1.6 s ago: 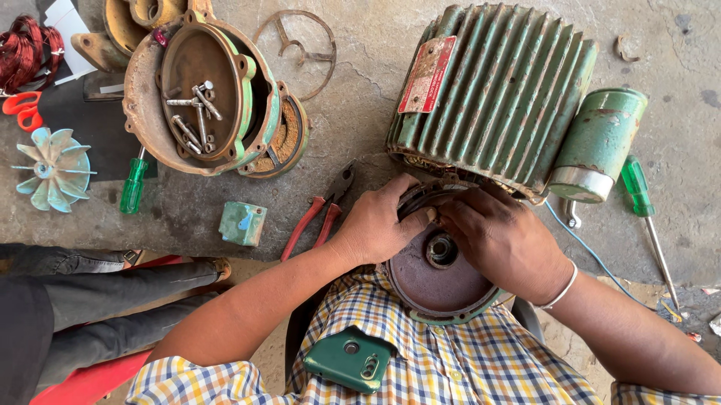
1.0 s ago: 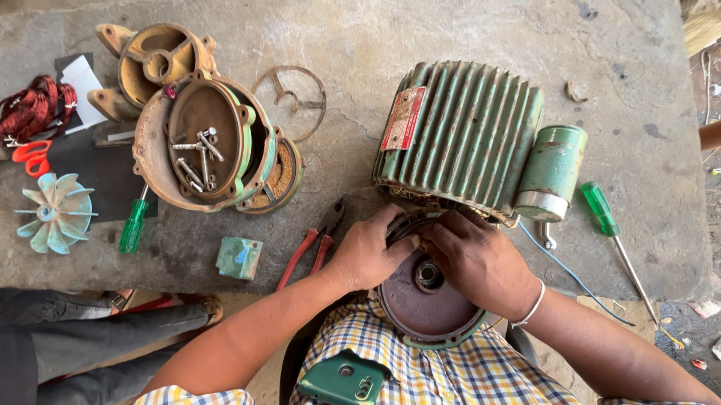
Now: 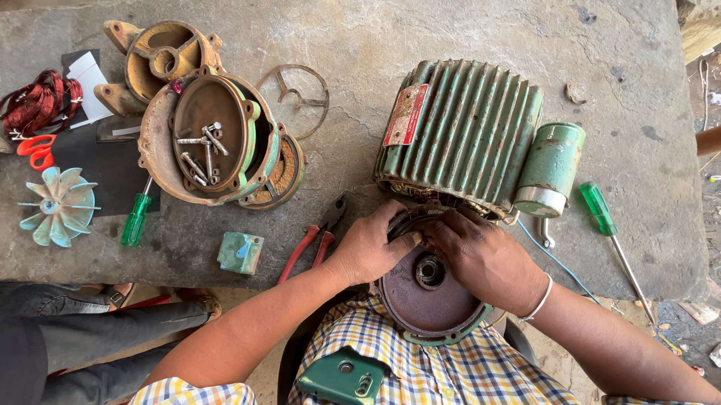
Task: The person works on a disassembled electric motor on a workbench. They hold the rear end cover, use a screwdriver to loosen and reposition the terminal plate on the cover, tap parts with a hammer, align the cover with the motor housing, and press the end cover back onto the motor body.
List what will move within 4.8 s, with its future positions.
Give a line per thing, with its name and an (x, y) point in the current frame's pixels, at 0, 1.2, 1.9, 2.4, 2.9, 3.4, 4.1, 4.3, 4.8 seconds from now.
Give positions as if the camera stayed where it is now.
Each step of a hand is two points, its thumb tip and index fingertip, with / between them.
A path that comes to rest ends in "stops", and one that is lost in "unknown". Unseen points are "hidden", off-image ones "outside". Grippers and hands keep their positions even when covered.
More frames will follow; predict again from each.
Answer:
round green motor end cover with maroon inside: (430, 273) (430, 274) (427, 275) (425, 277) (420, 287) (431, 290) (421, 287) (421, 287) (425, 291)
long screwdriver with green handle: (613, 236) (613, 236) (613, 236) (613, 236) (613, 236) (613, 236) (613, 236) (613, 236) (591, 227)
left hand: (418, 238)/(409, 209) (418, 238)/(409, 211) (417, 235)/(410, 211) (405, 234)/(402, 221) (358, 231)/(392, 214) (373, 276)/(383, 233) (379, 309)/(390, 255) (385, 313)/(402, 272) (382, 299)/(401, 268)
right hand: (434, 249)/(426, 225) (438, 253)/(427, 226) (435, 253)/(427, 227) (512, 284)/(514, 255) (495, 284)/(474, 263) (502, 279)/(480, 266) (480, 262)/(468, 244) (475, 258)/(464, 239) (561, 225)/(593, 190)

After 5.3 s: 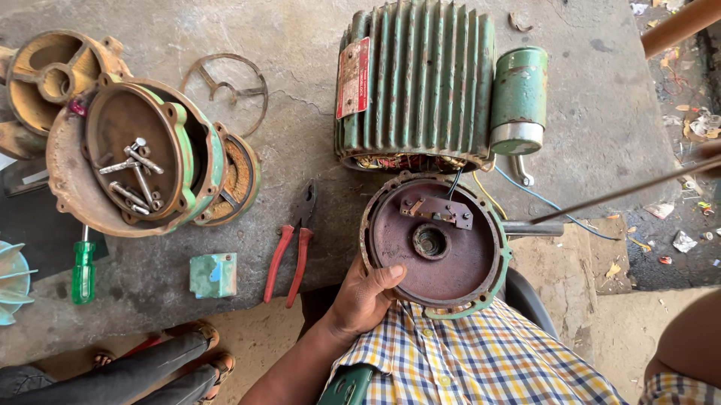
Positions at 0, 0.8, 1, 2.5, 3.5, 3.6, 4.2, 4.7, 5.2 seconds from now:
long screwdriver with green handle: (693, 169) (586, 163) (586, 159) (553, 168) (551, 184) (552, 185) (549, 157) (536, 171) (593, 151)
left hand: (394, 268)/(401, 227) (401, 273)/(404, 230) (402, 274)/(406, 231) (404, 279)/(401, 225) (410, 276)/(413, 236) (410, 275)/(411, 236) (404, 272)/(410, 234) stops
right hand: (646, 138)/(666, 100) (572, 172)/(687, 94) (569, 171)/(680, 100) (580, 169)/(605, 96) (578, 191)/(602, 122) (579, 188)/(602, 122) (574, 153)/(587, 86) (556, 169)/(560, 113) (538, 165)/(584, 82)

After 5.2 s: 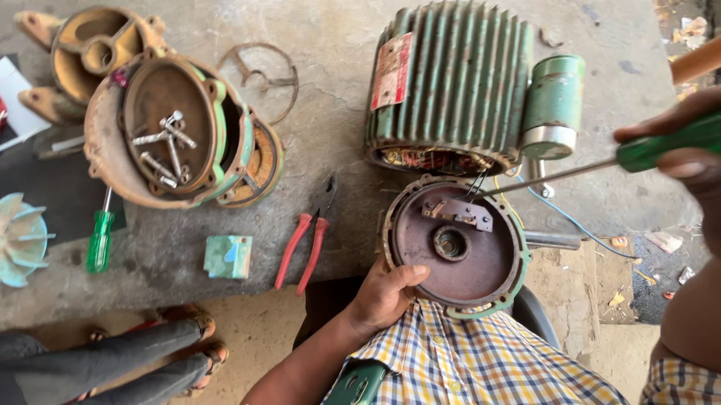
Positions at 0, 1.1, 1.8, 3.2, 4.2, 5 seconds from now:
long screwdriver with green handle: (625, 159) (500, 139) (479, 150) (463, 155) (482, 138) outside
right hand: (575, 163)/(629, 82) (474, 146)/(533, 57) (481, 151)/(476, 73) (518, 54)/(500, 128) (548, 56)/(521, 107) outside

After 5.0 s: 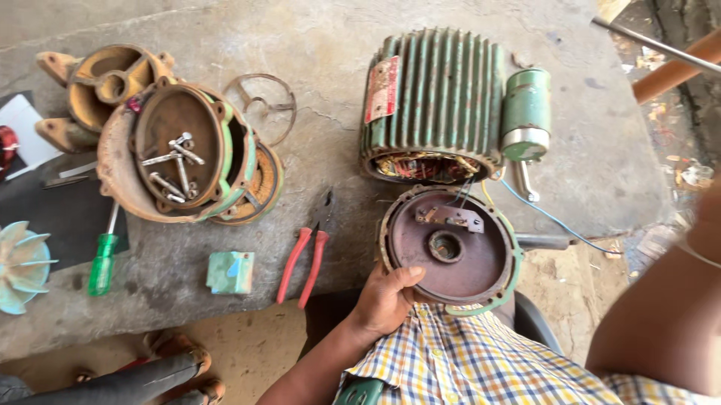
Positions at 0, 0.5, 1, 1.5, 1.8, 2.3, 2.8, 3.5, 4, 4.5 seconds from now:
round green motor end cover with maroon inside: (448, 247) (458, 251) (461, 245) (465, 230) (459, 213) (464, 197) (461, 199) (458, 227) (458, 210) (428, 198)
long screwdriver with green handle: (687, 57) (555, 121) (544, 119) stops
left hand: (417, 271)/(424, 239) (425, 269)/(435, 241) (424, 254)/(440, 236) (406, 232)/(448, 232) (420, 236)/(387, 197) (428, 215)/(393, 170) (422, 218)/(389, 176) (412, 219)/(388, 211) (415, 219)/(382, 197) (405, 251)/(351, 203)
right hand: outside (570, 139)/(603, 131) (537, 259)/(532, 201) (516, 227)/(517, 205) (520, 219)/(514, 197) (521, 211)/(533, 189) (522, 213)/(532, 196) (538, 248)/(531, 232) (537, 226)/(527, 208) (487, 210)/(488, 186)

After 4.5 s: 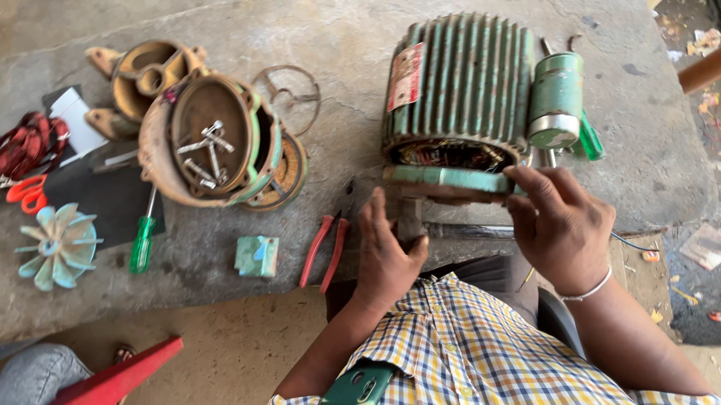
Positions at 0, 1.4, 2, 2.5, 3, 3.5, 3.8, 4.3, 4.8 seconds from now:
round green motor end cover with maroon inside: (451, 185) (452, 181) (459, 163) (467, 162) (473, 148) (478, 136) (484, 126) (487, 127) (500, 118)
steel bolt: hidden hidden hidden hidden hidden hidden (527, 149) (536, 135) (547, 111)
left hand: (426, 238)/(372, 189) (449, 200)/(396, 151) (452, 182)/(399, 132) (450, 178)/(408, 133) (459, 162)/(450, 132) (471, 161)/(456, 111) (485, 172)/(450, 112) (495, 160)/(458, 97) (502, 159)/(470, 90)
right hand: (512, 198)/(513, 172) (497, 195)/(519, 188) (494, 193)/(530, 171) (576, 169)/(570, 162) unknown

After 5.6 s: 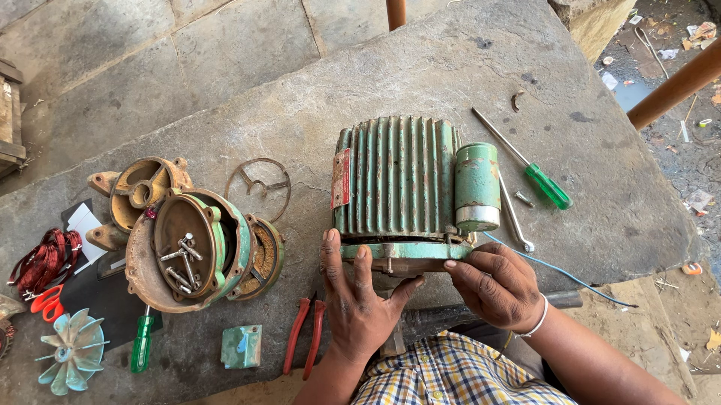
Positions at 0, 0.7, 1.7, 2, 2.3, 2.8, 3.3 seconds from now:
left hand: (423, 285)/(361, 248) (419, 283)/(358, 246) (415, 283)/(353, 245) (420, 287)/(360, 253) (423, 283)/(361, 250) (415, 277)/(368, 247) (366, 268)/(346, 233)

